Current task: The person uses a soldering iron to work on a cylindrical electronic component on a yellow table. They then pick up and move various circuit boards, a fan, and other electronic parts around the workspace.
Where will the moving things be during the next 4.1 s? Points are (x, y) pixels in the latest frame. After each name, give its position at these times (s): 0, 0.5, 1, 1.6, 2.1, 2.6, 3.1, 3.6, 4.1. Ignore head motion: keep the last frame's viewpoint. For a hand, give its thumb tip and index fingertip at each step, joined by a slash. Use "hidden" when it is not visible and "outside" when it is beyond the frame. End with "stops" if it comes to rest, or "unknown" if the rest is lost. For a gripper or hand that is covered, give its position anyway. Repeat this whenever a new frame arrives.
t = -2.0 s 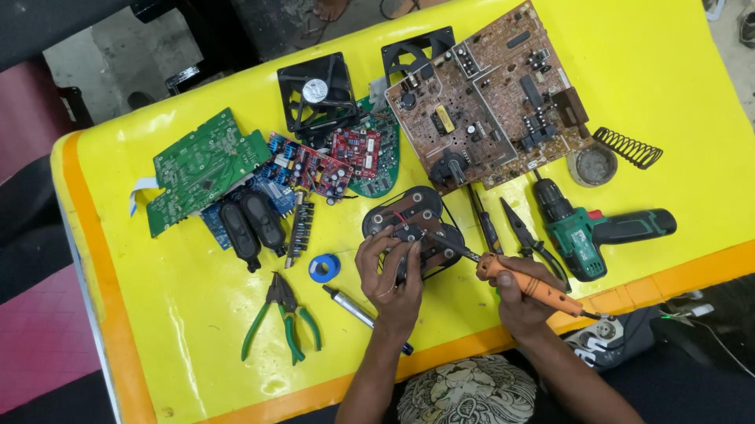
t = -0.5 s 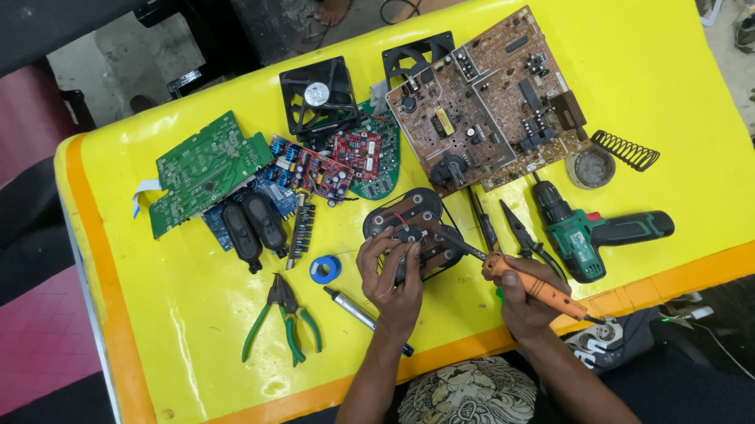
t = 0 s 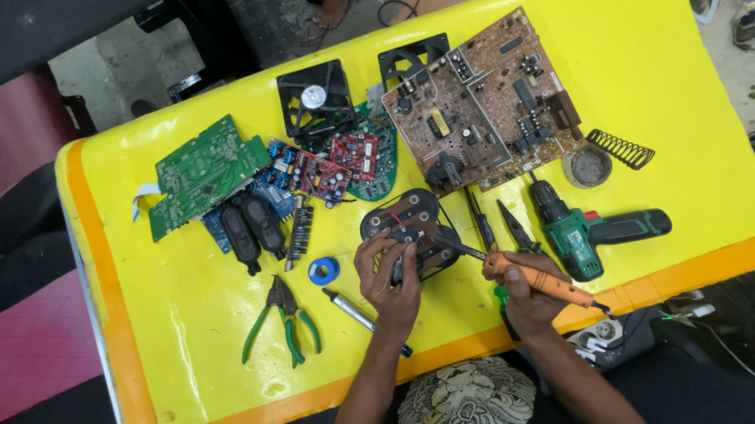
orange soldering iron: (518, 273) (509, 274) (512, 280) (508, 273) (505, 276) (502, 276) (502, 269) (504, 279) (517, 274)

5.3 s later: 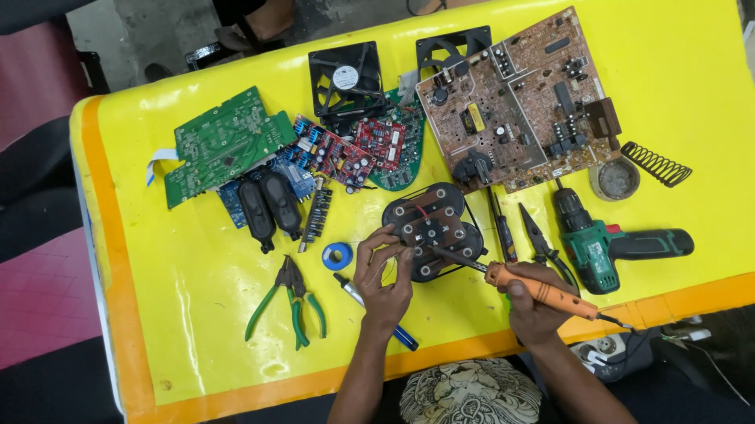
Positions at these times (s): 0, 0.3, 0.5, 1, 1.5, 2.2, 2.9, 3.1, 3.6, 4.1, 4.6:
orange soldering iron: (520, 284) (520, 285) (519, 287) (515, 293) (504, 293) (510, 272) (500, 292) (493, 298) (502, 291) stops
right hand: (516, 275)/(512, 266) (520, 274)/(513, 264) (517, 277)/(513, 269) (510, 290)/(509, 271) (499, 292)/(501, 272) (507, 262)/(496, 254) (496, 287)/(496, 272) (487, 295)/(489, 277) (497, 287)/(497, 271) (505, 286)/(504, 269) (505, 287)/(505, 269)

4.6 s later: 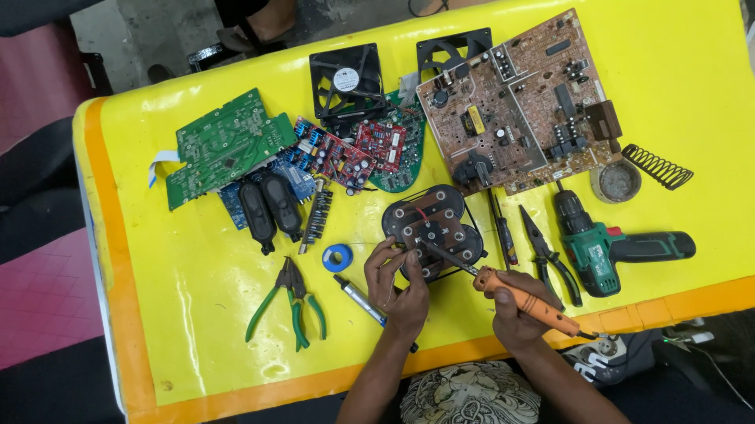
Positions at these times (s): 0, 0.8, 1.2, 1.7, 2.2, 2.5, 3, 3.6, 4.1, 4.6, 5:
orange soldering iron: (508, 293) (513, 274) (506, 289) (502, 292) (515, 279) (511, 286) (512, 291) (517, 280) (518, 275) (510, 287) (508, 281)
right hand: (506, 290)/(506, 272) (507, 263)/(494, 254) (503, 280)/(502, 268) (497, 282)/(497, 270) (513, 269)/(502, 259) (504, 276)/(501, 266) (508, 285)/(510, 269) (511, 269)/(502, 259) (498, 266)/(490, 256) (508, 279)/(506, 267) (501, 272)/(495, 262)

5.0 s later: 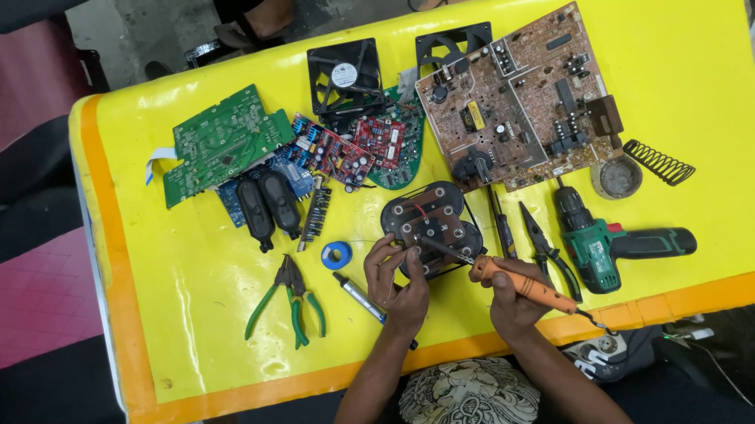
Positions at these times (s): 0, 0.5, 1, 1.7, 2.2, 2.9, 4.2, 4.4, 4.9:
orange soldering iron: (506, 279) (513, 280) (510, 291) (500, 295) (497, 310) (591, 304) (558, 301) (620, 284) outside
left hand: (413, 250)/(411, 252) (411, 251)/(410, 254) (408, 256)/(408, 255) (408, 256)/(408, 256) (406, 255)/(408, 254) (405, 280)/(402, 280) (362, 281)/(364, 281) (352, 274)/(354, 273) (339, 263)/(339, 266)
right hand: (499, 270)/(493, 260) (504, 272)/(501, 266) (508, 287)/(507, 270) (494, 289)/(495, 272) (490, 299)/(490, 284) (554, 296)/(556, 274) (564, 297)/(551, 282) (625, 283)/(614, 274) outside

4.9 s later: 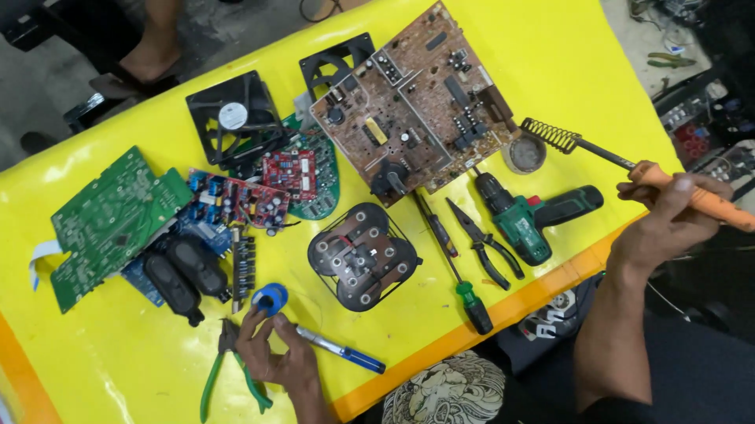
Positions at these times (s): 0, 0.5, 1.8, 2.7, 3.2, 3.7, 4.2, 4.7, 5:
orange soldering iron: (675, 188) (657, 179) (589, 160) stops
black cylindrical capacitor bank: (362, 257) (362, 257) (362, 257) (362, 257) (362, 257) (362, 257) (361, 258) (350, 261) (346, 280)
blue spool of solder wire: (270, 299) (267, 300) (241, 320) (147, 336) (152, 329) stops
left hand: (275, 317)/(277, 319) (282, 311)/(284, 311) (254, 318)/(233, 318) (148, 332)/(139, 328) (178, 354)/(154, 355) (283, 337)/(273, 327) (386, 311)/(298, 251) (374, 314)/(299, 250) (352, 301)/(319, 272)
right hand: (685, 178)/(679, 178) (667, 165)/(649, 173) (555, 223)/(554, 215) (446, 272)/(444, 261) (443, 274)/(439, 265) (436, 257)/(433, 249) (415, 257)/(406, 236) (402, 268)/(395, 243) (368, 248)/(372, 237)

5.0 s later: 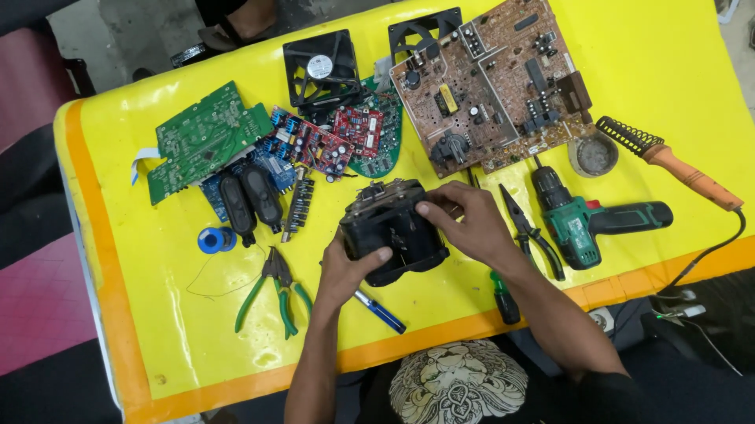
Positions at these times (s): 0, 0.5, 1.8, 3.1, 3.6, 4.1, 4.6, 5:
left hand: (396, 251)/(368, 224) (381, 228)/(373, 232) (418, 285)/(357, 198) (392, 296)/(335, 216) (404, 286)/(346, 203) (350, 274)/(309, 208) (166, 146)/(147, 163) (179, 149)/(160, 162)
right hand: (421, 205)/(426, 198) (404, 190)/(415, 195) (446, 209)/(439, 203) (408, 282)/(369, 210) (420, 266)/(358, 215) (422, 274)/(365, 213) (418, 275)/(362, 215) (415, 275)/(361, 217)

